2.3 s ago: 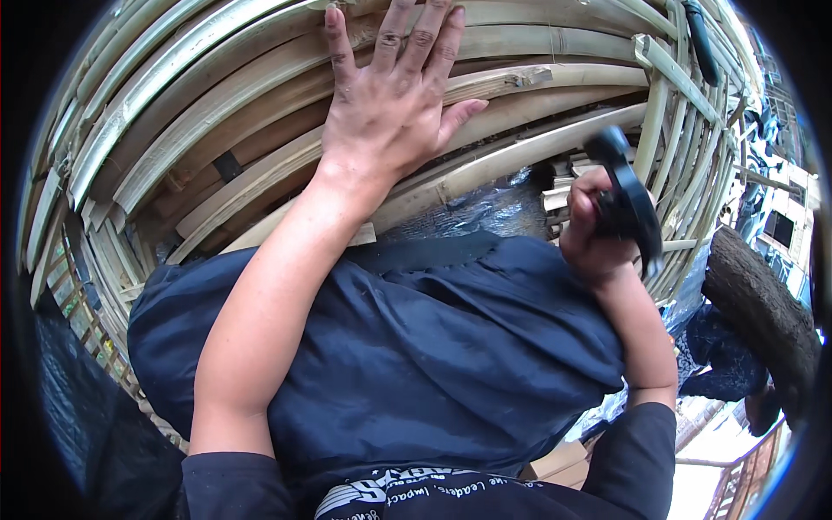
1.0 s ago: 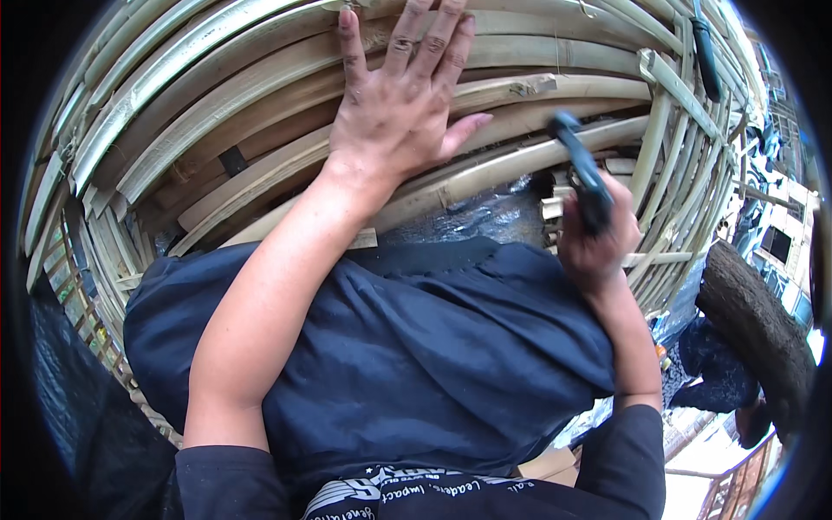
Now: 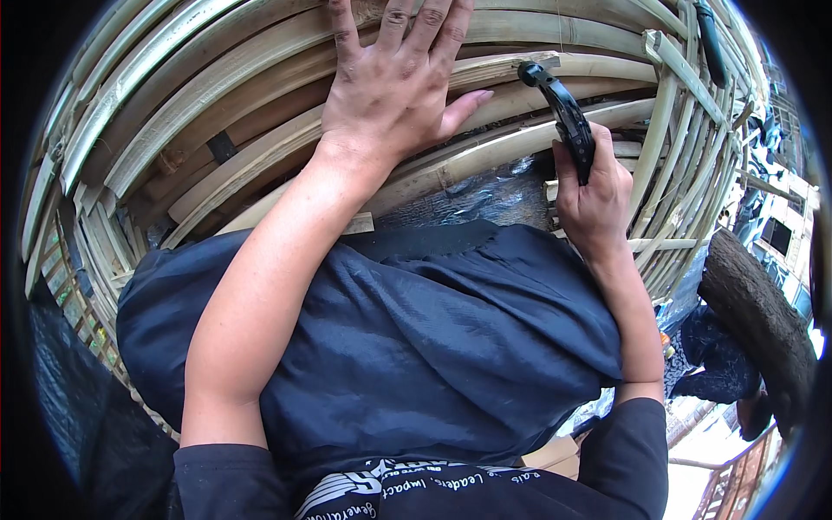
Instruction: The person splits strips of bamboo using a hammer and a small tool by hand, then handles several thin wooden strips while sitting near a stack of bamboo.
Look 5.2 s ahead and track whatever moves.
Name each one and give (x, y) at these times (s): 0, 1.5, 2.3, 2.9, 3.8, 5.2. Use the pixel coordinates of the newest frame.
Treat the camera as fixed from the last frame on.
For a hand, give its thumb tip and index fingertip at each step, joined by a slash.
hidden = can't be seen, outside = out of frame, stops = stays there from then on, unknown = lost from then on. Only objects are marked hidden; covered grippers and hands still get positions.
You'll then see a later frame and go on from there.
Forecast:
black multi-tool claw hammer: (568, 117) (566, 116) (557, 120) (678, 191) (580, 125) (582, 117)
right hand: (554, 144)/(574, 124) (553, 146)/(575, 131) (551, 152)/(571, 135) (575, 152)/(602, 136) (562, 157)/(589, 141) (580, 147)/(601, 139)

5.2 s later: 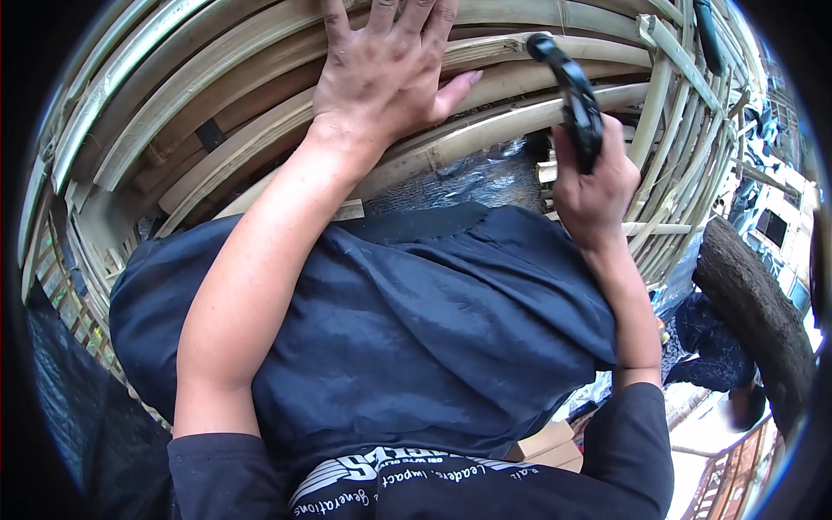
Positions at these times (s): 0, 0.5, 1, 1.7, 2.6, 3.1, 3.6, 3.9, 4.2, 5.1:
black multi-tool claw hammer: (580, 104) (617, 145) (707, 202) (650, 125) (607, 96) (577, 94) (562, 98) (667, 135) (733, 268) (772, 297)
right hand: (577, 133)/(598, 126) (570, 140)/(582, 136) (601, 152)/(610, 141) (600, 164)/(607, 161) (580, 132)/(595, 128) (574, 139)/(590, 131) (579, 136)/(591, 126) (606, 156)/(614, 145) (627, 188)/(633, 172) (728, 280)/(715, 230)

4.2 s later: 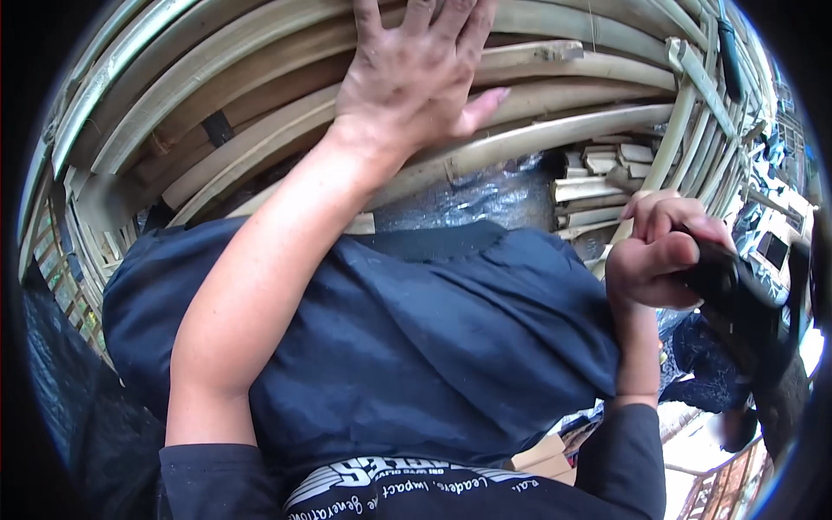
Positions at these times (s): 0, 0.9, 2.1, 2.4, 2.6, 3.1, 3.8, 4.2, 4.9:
black multi-tool claw hammer: (741, 296) (777, 328) (644, 214) (651, 229) (647, 251) (661, 259) (677, 263) (670, 257) (652, 235)
thin bamboo strip with a nail near its end: (322, 115) (316, 115) hidden (296, 518) (265, 433) (245, 149) (295, 112) (299, 111) (296, 120)
right hand: (643, 210)/(648, 193) (738, 312)/(727, 258) (648, 196)/(631, 221) (654, 209)/(638, 229) (630, 247)/(610, 257) (657, 260)/(632, 268) (658, 291)/(637, 286) (651, 289)/(631, 283) (620, 283)/(612, 262)

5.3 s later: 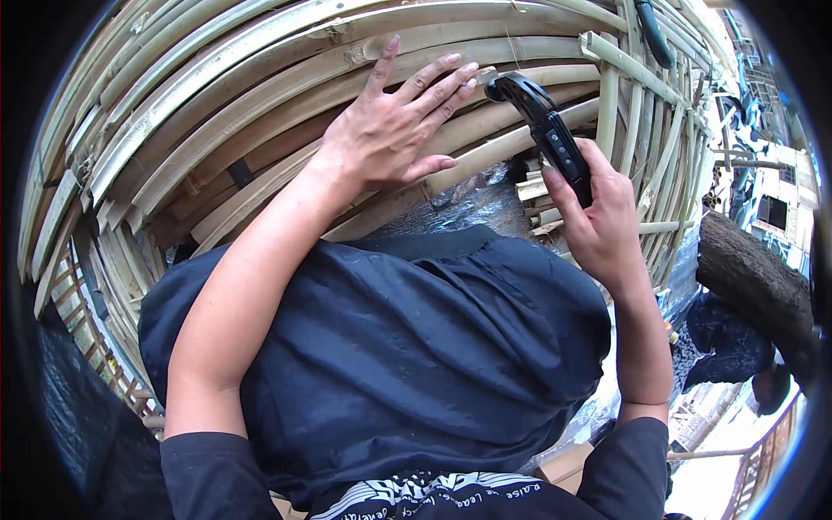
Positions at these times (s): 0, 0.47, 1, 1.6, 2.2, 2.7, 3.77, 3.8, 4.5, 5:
black multi-tool claw hammer: (551, 133) (519, 116) (518, 118) (512, 119) (559, 112) (516, 119) (517, 115) (507, 121) (510, 120) (567, 121)
right hand: (543, 174)/(554, 157) (520, 149)/(533, 125) (515, 153)/(531, 131) (511, 153)/(525, 130) (514, 151)/(529, 128) (514, 153)/(531, 135) (513, 155)/(527, 136) (510, 157)/(522, 137) (513, 153)/(530, 131) (521, 156)/(534, 141)

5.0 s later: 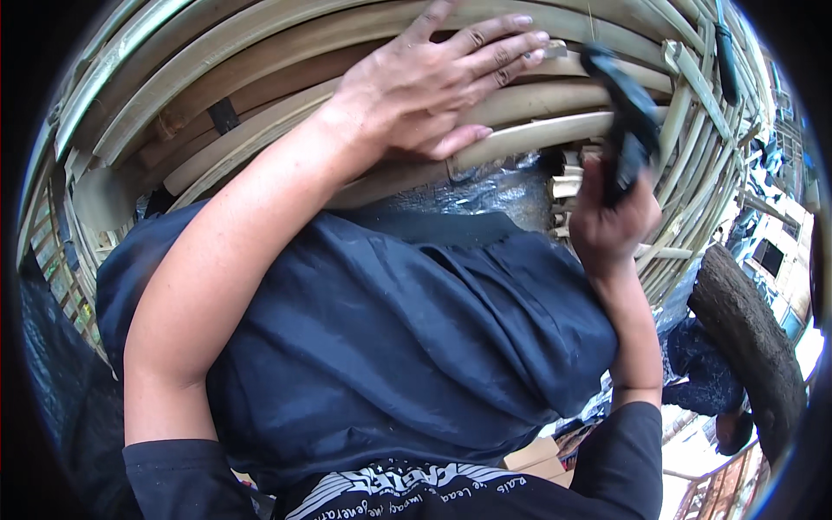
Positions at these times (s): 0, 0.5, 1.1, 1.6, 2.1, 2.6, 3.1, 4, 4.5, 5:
black multi-tool claw hammer: (630, 127) (666, 181) (575, 115) (644, 142) (661, 160) (715, 167) (673, 149) (580, 115) (619, 127) (685, 193)
right hand: (569, 150)/(586, 137) (569, 159)/(590, 147) (562, 152)/(584, 133) (557, 139)/(580, 131) (558, 148)/(582, 139) (637, 156)/(647, 154) (622, 164)/(634, 165) (555, 146)/(579, 137) (560, 143)/(583, 133) (586, 152)/(601, 148)

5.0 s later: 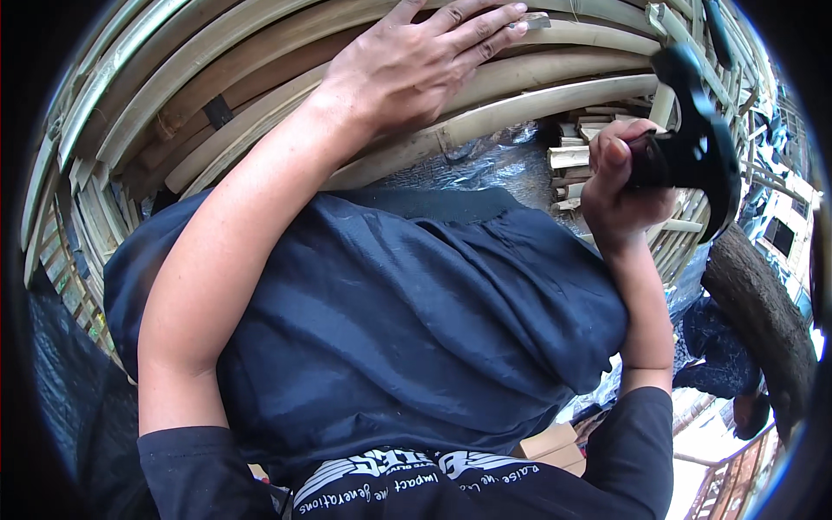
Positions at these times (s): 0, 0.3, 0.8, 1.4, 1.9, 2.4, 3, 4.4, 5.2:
black multi-tool claw hammer: (686, 153) (672, 141) (581, 83) (595, 85) (568, 86) (568, 79) (568, 91) (656, 99) (697, 142)
right hand: (579, 117)/(594, 113) (572, 129)/(595, 111) (559, 115)/(583, 102) (565, 116)/(588, 106) (557, 119)/(578, 106) (555, 112)/(574, 107) (557, 116)/(577, 107) (572, 109)/(589, 102) (595, 122)/(605, 120)

